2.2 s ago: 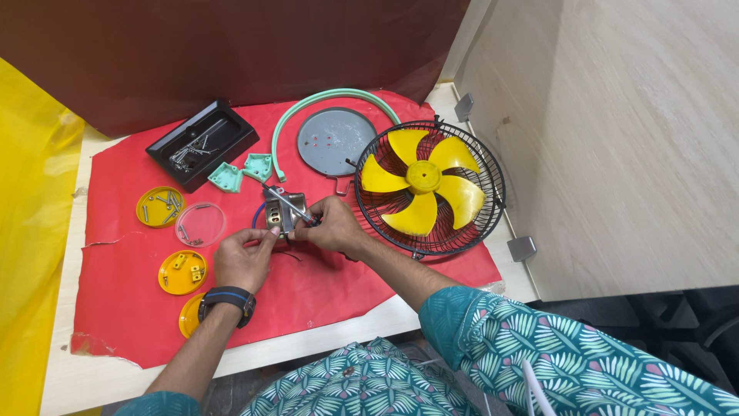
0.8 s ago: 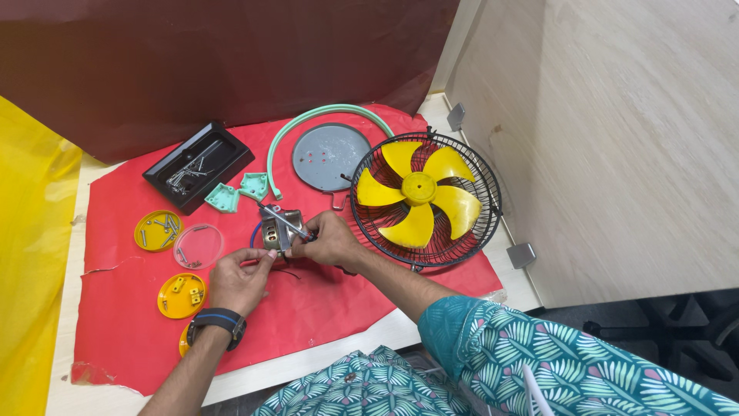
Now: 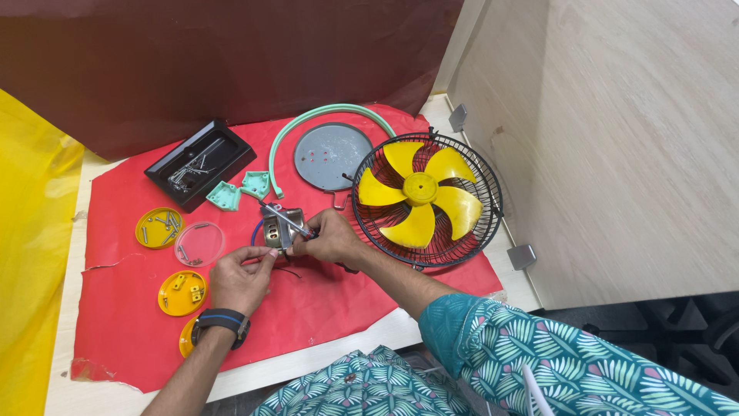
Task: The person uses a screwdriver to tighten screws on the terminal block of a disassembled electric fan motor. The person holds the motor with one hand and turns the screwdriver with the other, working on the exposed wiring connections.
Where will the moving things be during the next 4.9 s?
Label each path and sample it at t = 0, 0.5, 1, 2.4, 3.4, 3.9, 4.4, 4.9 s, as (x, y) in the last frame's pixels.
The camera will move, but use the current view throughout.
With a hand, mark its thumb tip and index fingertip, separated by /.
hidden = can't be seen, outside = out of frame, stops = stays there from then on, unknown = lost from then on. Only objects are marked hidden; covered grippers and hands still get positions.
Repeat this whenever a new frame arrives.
screwdriver with dark handle: (301, 231) (302, 232) (302, 229) (309, 229) (318, 237) (312, 232) (313, 227) (317, 233)
left hand: (275, 253)/(270, 255) (276, 255)/(272, 256) (274, 247)/(268, 255) (276, 247)/(270, 247) (279, 304)/(274, 291) (273, 265)/(266, 253) (281, 249)/(277, 239) (278, 249)/(278, 241)
right hand: (293, 250)/(304, 248) (294, 253)/(304, 250) (294, 252)/(304, 248) (296, 249)/(304, 243) (309, 260)/(315, 257) (297, 248)/(302, 238) (299, 246)/(306, 237) (314, 244)/(316, 233)

